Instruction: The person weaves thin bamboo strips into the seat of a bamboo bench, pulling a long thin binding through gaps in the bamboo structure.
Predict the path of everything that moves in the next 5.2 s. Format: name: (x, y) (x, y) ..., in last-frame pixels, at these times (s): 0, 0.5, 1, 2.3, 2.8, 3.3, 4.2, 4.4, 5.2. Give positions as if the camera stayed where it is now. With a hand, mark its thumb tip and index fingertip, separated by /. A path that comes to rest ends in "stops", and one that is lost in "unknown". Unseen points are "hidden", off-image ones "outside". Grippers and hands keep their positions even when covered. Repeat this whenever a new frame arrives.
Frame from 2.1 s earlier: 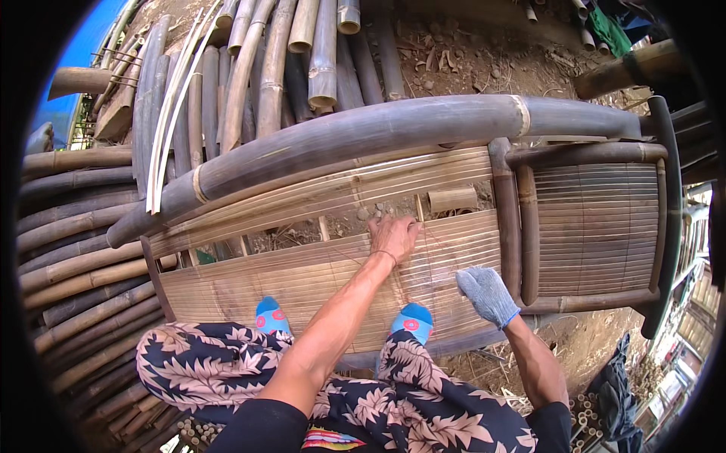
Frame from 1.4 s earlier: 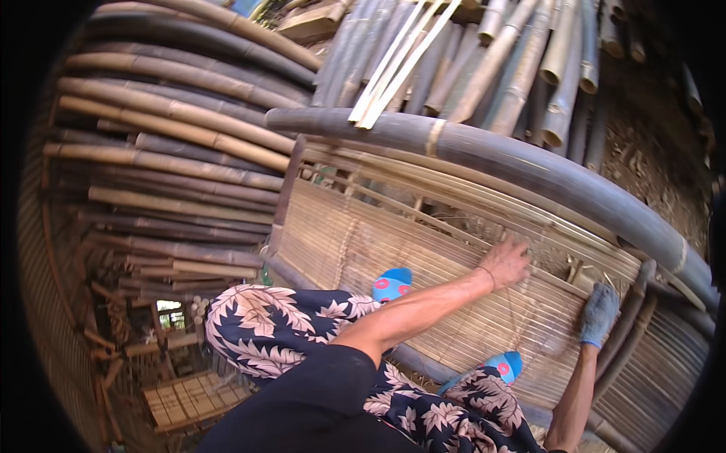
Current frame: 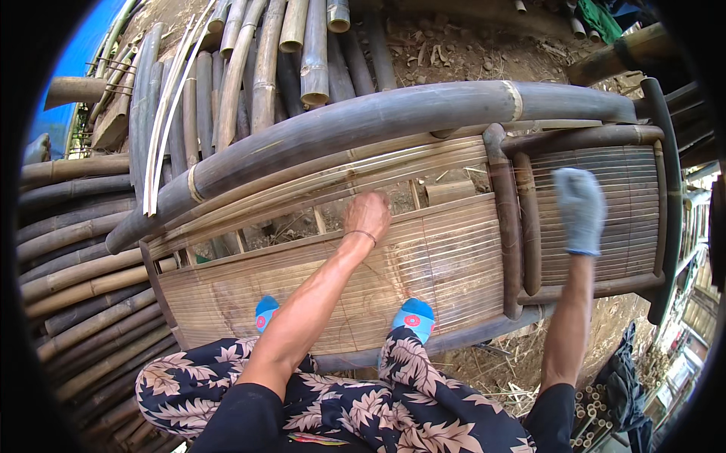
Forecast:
thin reddish-brown binding strand: (476, 187) (416, 202) (498, 230) (454, 214) (423, 243) (399, 249) (338, 219) (329, 220) (390, 232)
left hand: (382, 202)/(387, 199) (407, 208)/(401, 207) (409, 189)/(405, 191) (424, 240)/(410, 212) (375, 231)/(380, 215) (368, 255)/(367, 250) (326, 225)/(333, 217) (324, 221)/(323, 225) (326, 235)/(327, 238)
right hand: (561, 172)/(562, 176) (427, 199)/(428, 196) (565, 256)/(558, 257) (486, 191)/(484, 204) (486, 245)/(481, 263) (449, 263)/(462, 236) (341, 224)/(346, 223) (337, 222)/(342, 213) (448, 242)/(454, 222)

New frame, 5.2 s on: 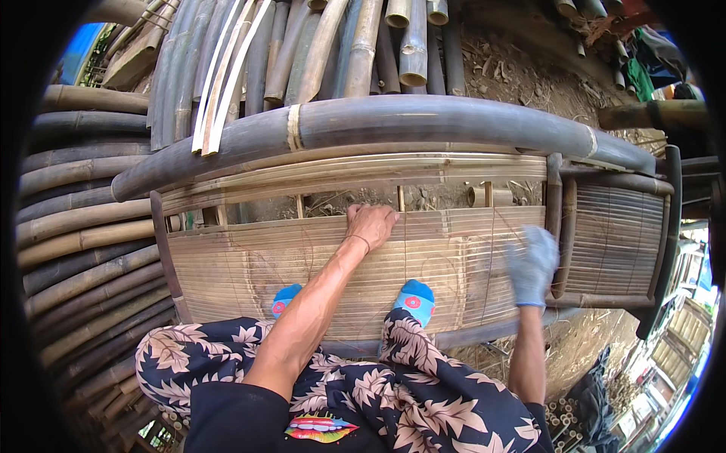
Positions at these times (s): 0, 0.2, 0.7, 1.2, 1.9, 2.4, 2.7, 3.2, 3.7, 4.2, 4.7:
thin reddish-brown binding strand: (465, 224) (418, 220) (425, 210) (421, 225) (336, 229) (339, 200) (363, 215) (333, 205) (310, 226) (359, 259) (366, 282)
left hand: (395, 216)/(391, 219) (399, 217)/(394, 219) (398, 219)/(395, 222) (393, 217)/(395, 208) (328, 231)/(331, 224) (290, 208)/(294, 206) (284, 213)/(289, 211) (320, 215)/(323, 213) (304, 217)/(306, 224) (303, 207)/(309, 198) (343, 265)/(345, 233)
right hand: (514, 243)/(526, 227) (417, 232)/(432, 223) (446, 194)/(448, 210) (437, 239)/(439, 244) (330, 253)/(340, 243) (391, 201)/(395, 205) (488, 226)/(494, 225) (334, 209)/(342, 210) (322, 245)/(317, 234) (467, 308)/(457, 323) (499, 369)/(477, 310)

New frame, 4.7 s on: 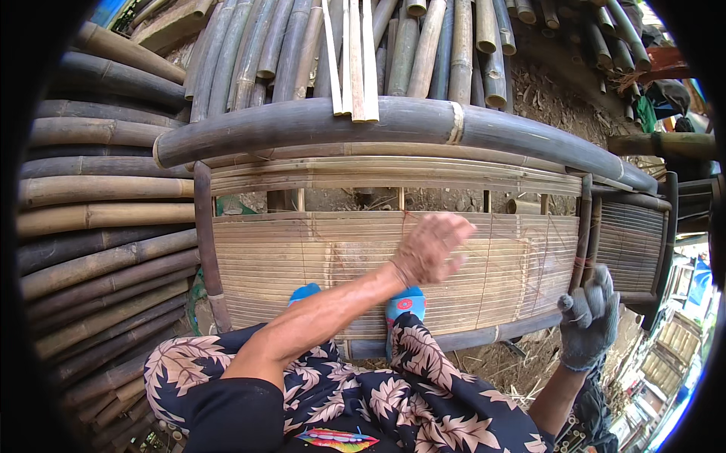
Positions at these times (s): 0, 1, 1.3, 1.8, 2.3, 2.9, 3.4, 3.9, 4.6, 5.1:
thin reddish-brown binding strand: (510, 263) (449, 209) (457, 201) (483, 234) (514, 253) (511, 269) (414, 216) (420, 213) (414, 242) (426, 239)
left hand: (463, 254)/(472, 224) (476, 150)/(464, 181) (437, 144)/(433, 174) (451, 143)/(446, 168) (455, 151)/(457, 180) (486, 232)/(473, 241) (390, 221)/(385, 196) (393, 218)/(391, 208) (398, 219)/(394, 219) (391, 221)/(391, 210)
right hand: (619, 300)/(601, 268) (424, 240)/(426, 243) (476, 247)/(476, 241) (534, 303)/(517, 284) (583, 351)/(595, 347) (551, 376)/(551, 376) (424, 223)/(434, 211) (434, 224)/(438, 227) (427, 253)/(438, 263) (452, 257)/(453, 268)

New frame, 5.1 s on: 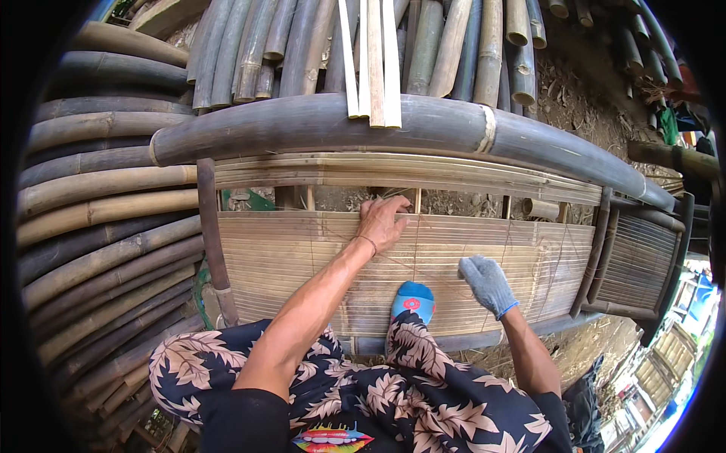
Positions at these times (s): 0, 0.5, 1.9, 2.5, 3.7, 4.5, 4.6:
thin reddish-brown binding strand: (440, 243) (371, 243) (323, 201) (320, 201) (412, 264) (318, 227) (314, 227)
left hand: (406, 221)/(406, 209) (397, 264)/(395, 258) (305, 194)/(311, 187) (310, 206)/(310, 204) (282, 210)/(281, 203) (316, 215)/(314, 213) (315, 215)/(314, 214)
right hand: (465, 265)/(465, 274) (503, 264)/(520, 246) (335, 208)/(340, 207) (331, 206)/(333, 206) (563, 405)/(565, 408) (325, 238)/(337, 240) (324, 237)/(334, 238)

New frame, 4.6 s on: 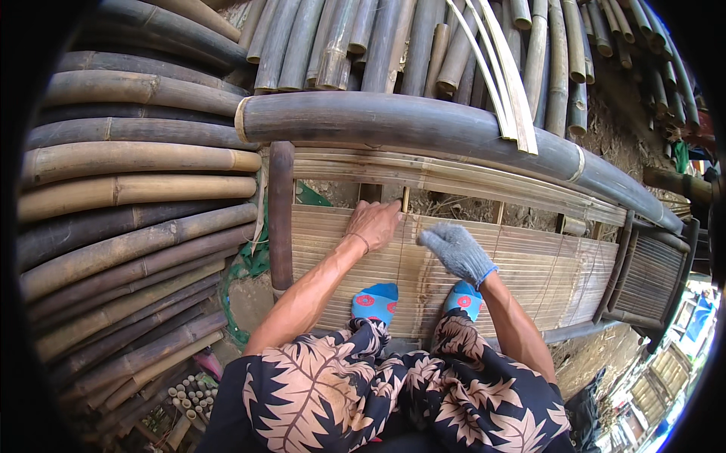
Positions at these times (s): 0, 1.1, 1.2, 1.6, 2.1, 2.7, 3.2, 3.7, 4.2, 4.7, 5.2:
thin reddish-brown binding strand: (413, 229) (450, 250) (450, 250) (450, 250) (473, 224) (424, 192) (418, 210) (480, 263) (413, 215) (418, 223) (419, 208)
long flat bamboo slat: hidden (462, 189) (462, 189) (518, 216) (446, 215) (434, 206) stops
left hand: (398, 216)/(393, 215) (388, 209)/(385, 190) (372, 197)/(366, 174) (375, 201)/(364, 197) (375, 207)/(369, 200) (380, 196)/(384, 196) (418, 207)/(415, 215) (400, 192)/(396, 182) (397, 210)/(392, 204) (398, 209)/(393, 214) (399, 209)/(393, 216)
right hand: (422, 239)/(425, 241) (468, 215)/(466, 216) (480, 201)/(483, 192) (473, 203)/(476, 211) (538, 233)/(527, 236) (461, 203)/(464, 204) (417, 214)/(415, 199) (600, 366)/(597, 368) (425, 229)/(439, 219) (434, 229)/(440, 236) (438, 206)/(441, 206)

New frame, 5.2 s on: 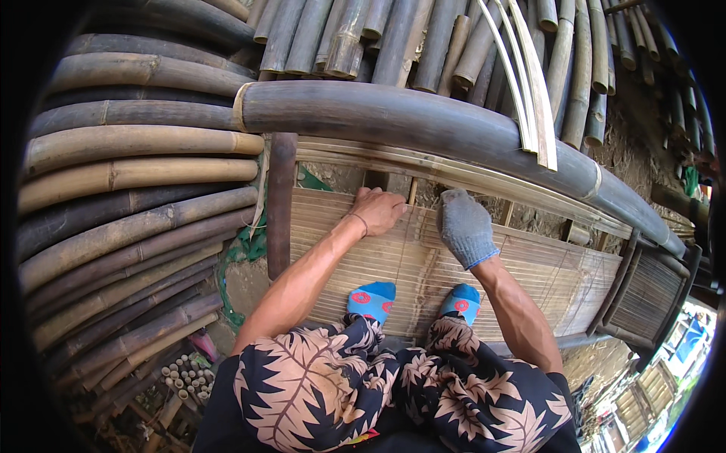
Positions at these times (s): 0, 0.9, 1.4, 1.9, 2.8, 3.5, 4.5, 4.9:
thin reddish-brown binding strand: (425, 207) (431, 238) (493, 302) (500, 245) (488, 279) (511, 239) (516, 234) (541, 282)
left hand: (405, 206)/(397, 211) (403, 207)/(396, 210) (413, 313)/(421, 309) (478, 252)/(501, 244) (517, 254)/(523, 247) (504, 245)/(517, 236) (520, 233)/(513, 237) (499, 207)/(495, 196)
right hand: (445, 207)/(448, 207) (445, 257)/(449, 271) (556, 321)/(563, 323) (501, 256)/(505, 252) (451, 359)/(449, 355) (500, 253)/(508, 253) (518, 241)/(518, 224) (594, 359)/(590, 358)

